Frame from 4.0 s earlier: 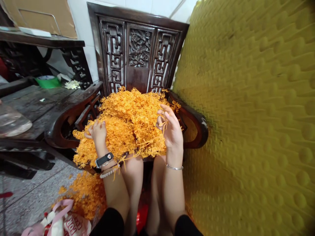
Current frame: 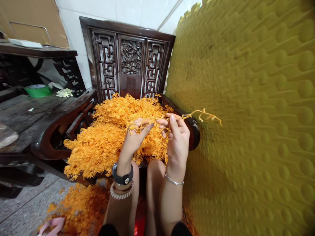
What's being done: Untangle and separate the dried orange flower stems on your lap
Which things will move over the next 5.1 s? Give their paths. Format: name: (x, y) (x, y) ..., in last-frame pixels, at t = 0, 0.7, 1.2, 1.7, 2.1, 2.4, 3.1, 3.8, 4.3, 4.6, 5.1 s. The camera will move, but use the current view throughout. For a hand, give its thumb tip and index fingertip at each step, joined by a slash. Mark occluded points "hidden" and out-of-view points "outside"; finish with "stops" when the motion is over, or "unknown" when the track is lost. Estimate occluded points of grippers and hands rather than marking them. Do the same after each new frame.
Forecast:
thin branching orange stem: (175, 118) (140, 131) (139, 146) (137, 147) (141, 150) (136, 151) (136, 145) (146, 144) (148, 148) (149, 146) (152, 143)
left hand: (152, 125)/(153, 124) (147, 129)/(142, 138) (129, 122)/(138, 122) (131, 121)/(131, 128) (140, 122)/(137, 130) (135, 116)/(135, 128) (126, 114)/(128, 114) (147, 122)/(144, 132) (128, 117)/(127, 129) (130, 119)/(129, 124) (142, 122)/(147, 123)
right hand: (172, 116)/(167, 115) (160, 124)/(163, 117) (149, 123)/(150, 130) (147, 129)/(143, 131) (142, 129)/(144, 133) (141, 128)/(145, 141) (152, 118)/(149, 132) (156, 115)/(158, 133) (171, 113)/(168, 131) (165, 112)/(153, 119) (168, 112)/(150, 113)

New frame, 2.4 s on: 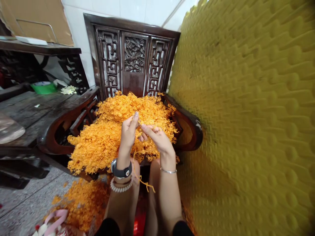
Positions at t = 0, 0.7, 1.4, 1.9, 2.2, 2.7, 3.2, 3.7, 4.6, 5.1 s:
thin branching orange stem: (136, 149) (137, 143) (147, 143) (149, 147) (150, 144) (153, 142) (153, 149) (149, 146) (144, 143) (185, 142)
left hand: (136, 114)/(137, 126) (128, 112)/(130, 112) (149, 120)/(146, 131) (129, 115)/(129, 127) (131, 118)/(130, 122) (144, 120)/(149, 122) (152, 123)/(151, 132) (145, 115)/(146, 131) (135, 111)/(138, 131) (120, 113)/(120, 132)
right hand: (143, 126)/(146, 140) (154, 117)/(150, 131) (158, 114)/(160, 132) (173, 112)/(170, 130) (167, 111)/(155, 118) (170, 111)/(152, 112) (153, 118)/(150, 119) (158, 116)/(153, 129) (167, 115)/(156, 131) (180, 113)/(171, 128)

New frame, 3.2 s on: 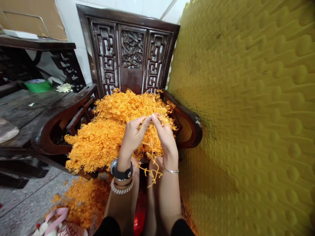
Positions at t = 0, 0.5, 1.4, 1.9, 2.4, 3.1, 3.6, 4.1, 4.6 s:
thin branching orange stem: (152, 147) (147, 144) (143, 141) (185, 140) (142, 148) (149, 144) (153, 164) (163, 168) (164, 156)
left hand: (151, 120)/(150, 130) (143, 112)/(145, 129) (133, 109)/(136, 129) (117, 110)/(117, 130) (132, 113)/(137, 113) (131, 113)/(133, 122) (146, 128)/(146, 135) (128, 112)/(133, 128) (142, 119)/(151, 127)
right hand: (152, 115)/(148, 116) (157, 113)/(152, 126) (167, 112)/(155, 128) (180, 109)/(170, 126) (151, 115)/(141, 118) (146, 125)/(142, 110) (144, 122)/(147, 134) (180, 112)/(172, 131) (179, 112)/(173, 127)

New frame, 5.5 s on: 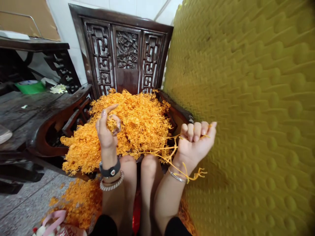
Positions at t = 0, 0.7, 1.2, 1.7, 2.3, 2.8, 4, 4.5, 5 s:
thin branching orange stem: (172, 154) outside hidden hidden hidden hidden hidden hidden hidden
small tangle of orange flower stems: hidden hidden hidden hidden hidden (151, 97) hidden hidden (201, 30)
left hand: (106, 109)/(116, 107) (92, 134)/(81, 123) unknown
right hand: (217, 120)/(205, 134) (205, 213)/(199, 216) unknown

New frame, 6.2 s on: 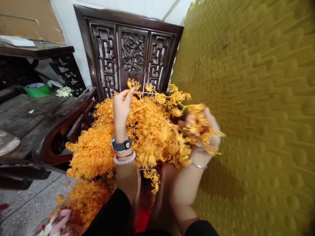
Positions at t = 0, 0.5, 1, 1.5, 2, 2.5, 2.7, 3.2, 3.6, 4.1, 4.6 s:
orange flower sprig: (143, 95) (142, 96) (119, 103) (117, 102) (100, 98) (111, 109) (125, 110) (88, 110) (89, 111) (95, 108) (107, 107)
large loose heap of orange flower stems: (157, 136) (157, 136) (157, 136) (157, 136) (154, 128) (152, 132) (152, 131) (156, 126) (152, 126) (158, 74) hidden
left hand: (136, 90)/(135, 100) (133, 95)/(133, 106) (114, 95)/(116, 109) (106, 96)/(112, 114) (81, 99)/(95, 106) (99, 103)/(109, 117) (114, 103)/(121, 116) (67, 105)/(85, 110) (72, 104)/(89, 111) (80, 101)/(95, 109) (98, 100)/(107, 111)

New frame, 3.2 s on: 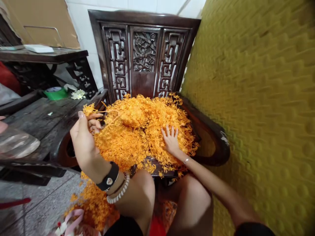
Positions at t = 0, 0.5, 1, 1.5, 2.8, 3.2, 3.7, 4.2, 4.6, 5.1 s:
orange flower sprig: (102, 115) (103, 115) (109, 113) (121, 112) (64, 123) (78, 115) (85, 112) (98, 113) (97, 114) (94, 115)
large loose heap of orange flower stems: (170, 131) (166, 130) (174, 74) hidden (159, 121) stops
dense clump of orange flower stems: (132, 111) (132, 111) (132, 111) (132, 111) (128, 111) (127, 106) (148, 95) (166, 86) (155, 86) (164, 90)
left hand: (82, 110)/(100, 115) (87, 109)/(103, 116) (95, 106)/(109, 114) (113, 104)/(121, 116) (27, 132)/(57, 128) (46, 119)/(72, 120) (55, 110)/(83, 114) (71, 109)/(95, 114) (69, 111)/(93, 116) (66, 114)/(89, 116)
right hand: (164, 146)/(162, 129) (168, 124)/(165, 121) (179, 54)/(176, 50) unknown

